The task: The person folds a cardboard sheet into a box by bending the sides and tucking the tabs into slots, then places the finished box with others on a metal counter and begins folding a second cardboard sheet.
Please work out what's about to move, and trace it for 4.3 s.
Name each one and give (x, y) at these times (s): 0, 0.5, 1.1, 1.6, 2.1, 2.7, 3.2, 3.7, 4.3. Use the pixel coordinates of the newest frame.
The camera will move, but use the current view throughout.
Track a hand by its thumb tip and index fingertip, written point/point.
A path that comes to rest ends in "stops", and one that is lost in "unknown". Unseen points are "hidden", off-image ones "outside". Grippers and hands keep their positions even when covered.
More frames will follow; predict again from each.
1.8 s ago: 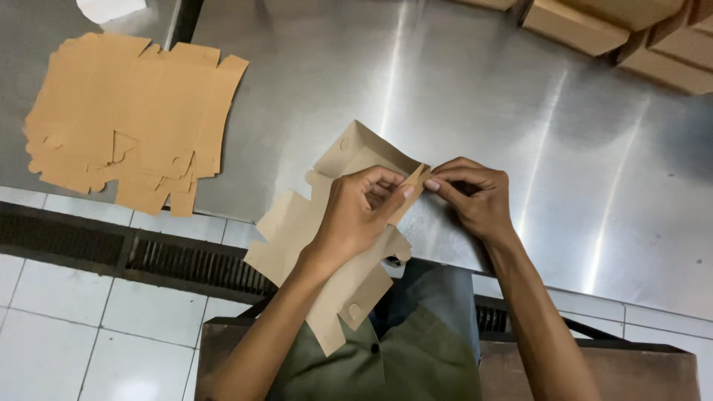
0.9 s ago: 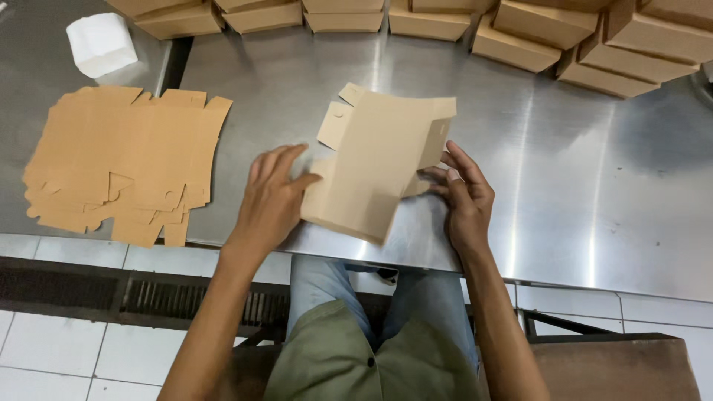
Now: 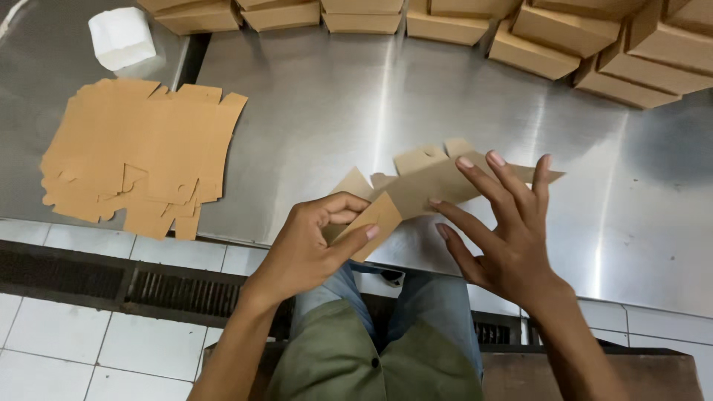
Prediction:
brown cardboard box blank: (418, 192) (400, 240) (396, 250) (404, 258) (407, 259) (402, 255) (400, 252) (401, 248) (396, 243)
left hand: (376, 229)/(381, 222) (381, 262)/(398, 244) (392, 263)/(399, 258) (405, 266)/(411, 260) (407, 272)/(408, 262) (400, 267)/(401, 262) (403, 267)/(401, 263) (398, 261)/(408, 255) (396, 266)/(400, 259)
right hand: (438, 218)/(434, 201) (419, 277)/(401, 266) (414, 275)/(406, 274) (404, 292)/(418, 293) (408, 291)/(406, 297) (404, 283)/(398, 282) (403, 289)/(413, 297) (409, 275)/(410, 291) (402, 286)/(405, 292)

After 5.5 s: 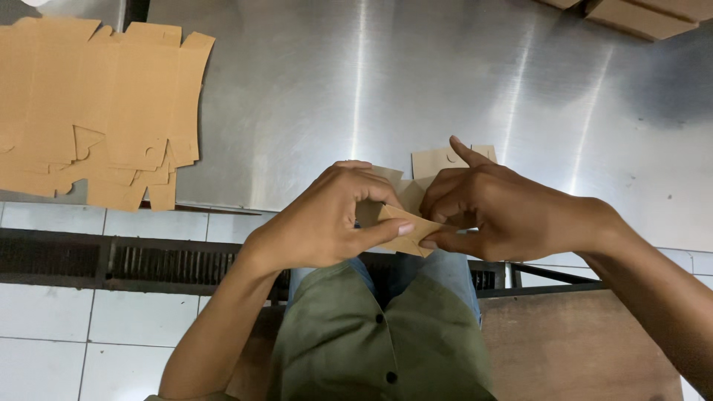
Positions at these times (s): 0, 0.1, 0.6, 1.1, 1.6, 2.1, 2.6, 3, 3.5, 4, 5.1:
brown cardboard box blank: (418, 203) (418, 203) (419, 201) (408, 166) (328, 165) (319, 155) (384, 143) (409, 180) (417, 209) (415, 213) (410, 210)
left hand: (416, 227)/(404, 237) (415, 226)/(399, 238) (409, 237)/(404, 241) (359, 220)/(368, 213) (361, 135)/(334, 117) (379, 110)/(368, 123) (422, 141)/(404, 171) (438, 168)/(447, 180) (450, 210)/(448, 197) (443, 206)/(445, 187) (443, 212)/(443, 204)
right hand: (432, 247)/(430, 256) (431, 247)/(433, 255) (424, 253)/(420, 260) (458, 205)/(445, 179) (371, 263)/(363, 231) (372, 262)/(356, 244) (468, 188)/(468, 166) (451, 216)/(447, 197) (467, 205)/(469, 212) (464, 204)/(473, 208) (474, 201)/(470, 201)

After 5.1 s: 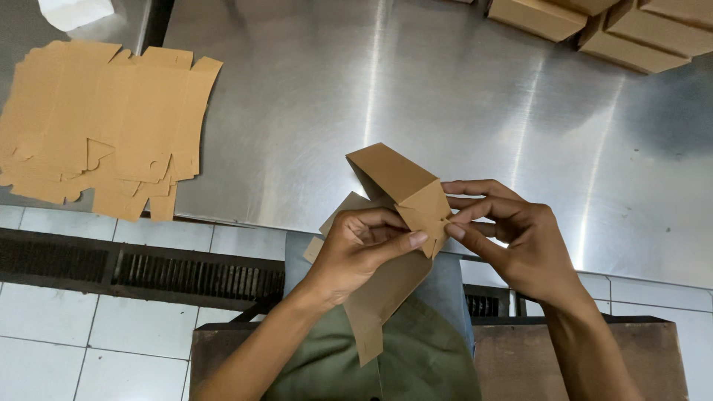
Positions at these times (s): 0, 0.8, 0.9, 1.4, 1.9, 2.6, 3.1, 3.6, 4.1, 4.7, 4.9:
brown cardboard box blank: (390, 234) (383, 235) (380, 234) (378, 235) (369, 229) (366, 240) (358, 230) (368, 198) (407, 174) (472, 120) (443, 127)
left hand: (421, 237)/(423, 229) (422, 238)/(424, 231) (421, 236)/(423, 231) (424, 234)/(422, 235) (405, 251)/(412, 238) (396, 246)/(403, 229) (393, 250)/(394, 243) (377, 258)/(378, 276) (365, 250)/(374, 247) (463, 209)/(465, 150) (486, 187)/(488, 142)
right hand: (452, 228)/(449, 228) (444, 233)/(439, 229) (441, 230)/(435, 220) (439, 223)/(439, 200) (434, 235)/(432, 206) (418, 234)/(415, 210) (413, 247)/(415, 214) (466, 229)/(435, 202) (489, 228)/(486, 170) (424, 201)/(488, 178) (405, 209)/(470, 186)

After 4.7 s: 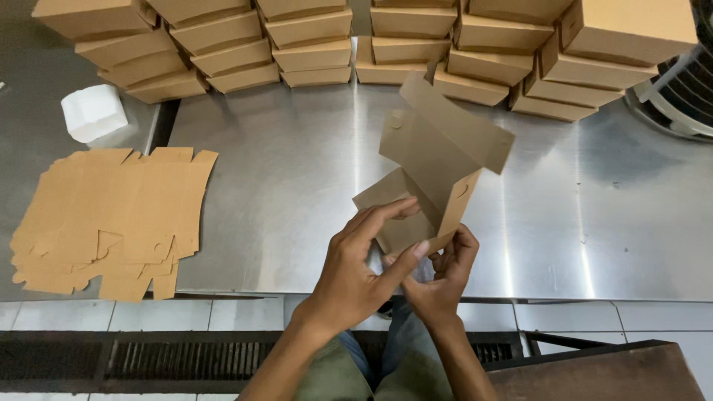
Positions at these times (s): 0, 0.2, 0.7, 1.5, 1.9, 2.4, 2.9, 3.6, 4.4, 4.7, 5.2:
brown cardboard box blank: (429, 176) (402, 186) (406, 198) (418, 207) (409, 213) (407, 219) (394, 216) (379, 247) (384, 247) (385, 250) (382, 235)
left hand: (422, 250)/(416, 202) (436, 230)/(433, 194) (402, 210)/(416, 208) (412, 246)/(433, 248) (407, 256)/(413, 244) (426, 265)/(422, 258) (428, 260)/(429, 254) (430, 270)/(428, 265) (434, 280)/(425, 278) (434, 281)/(430, 278) (419, 274)/(420, 257)
right hand: (401, 249)/(452, 222) (387, 257)/(438, 231) (380, 263)/(437, 231) (450, 267)/(452, 257) (465, 265)/(457, 263) (467, 269)/(467, 265) (444, 274)/(444, 251) (439, 271)/(443, 264) (457, 268)/(450, 269) (446, 269)/(445, 262) (423, 283)/(431, 255)

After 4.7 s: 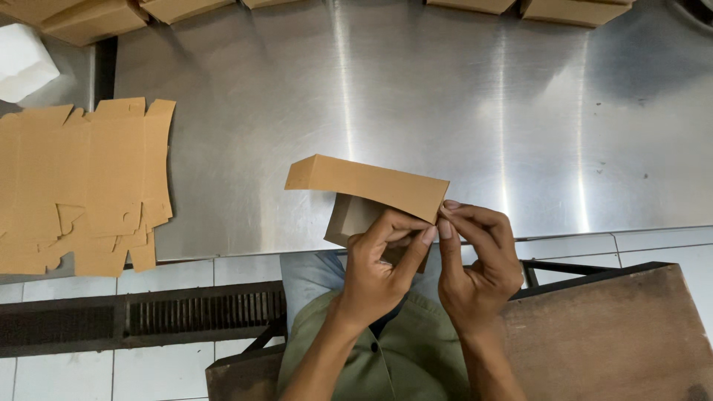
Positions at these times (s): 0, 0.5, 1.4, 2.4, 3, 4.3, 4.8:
brown cardboard box blank: (374, 204) (370, 187) (376, 181) (342, 182) (356, 165) (396, 176) (439, 212)
left hand: (432, 235)/(427, 232) (415, 231)/(415, 210) (411, 221)/(402, 210) (406, 215)/(392, 214) (406, 226)/(390, 198) (357, 219)/(353, 203) (392, 219)/(392, 204)
right hand: (446, 220)/(445, 212) (421, 237)/(428, 206) (416, 256)/(452, 207) (372, 215)/(392, 167) (392, 197)/(418, 152) (477, 199)/(439, 172) (482, 194)/(465, 186)

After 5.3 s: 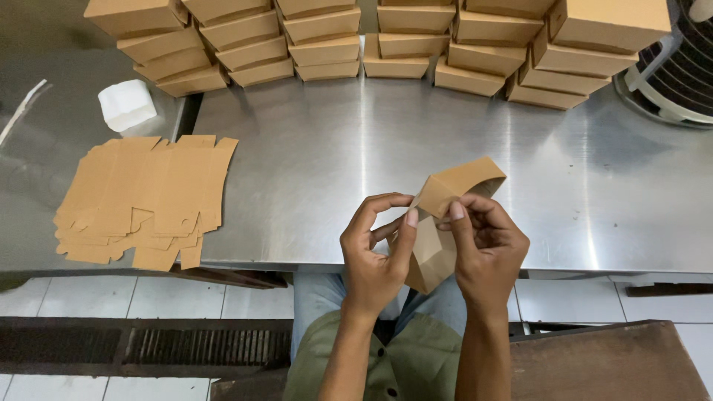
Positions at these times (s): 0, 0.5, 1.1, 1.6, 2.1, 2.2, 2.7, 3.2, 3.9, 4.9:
brown cardboard box blank: (443, 217) (444, 214) (453, 229) (452, 231) (452, 239) (450, 238) (436, 236) (416, 242) (403, 232) (386, 242)
left hand: (415, 212)/(410, 198) (414, 211)/(401, 188) (423, 211)/(411, 200) (420, 210)/(408, 200) (425, 215)/(419, 206) (426, 218)/(420, 207) (402, 212)/(393, 192) (375, 208)/(377, 193) (361, 204)/(369, 187) (336, 202)/(346, 201)
right hand: (454, 203)/(452, 201) (448, 200)/(442, 200) (438, 209)/(433, 209) (445, 214)/(438, 211) (435, 214)/(434, 217) (433, 214)/(433, 220) (406, 205)/(401, 219) (383, 211)/(378, 217) (374, 213)/(365, 227) (405, 230)/(421, 185)

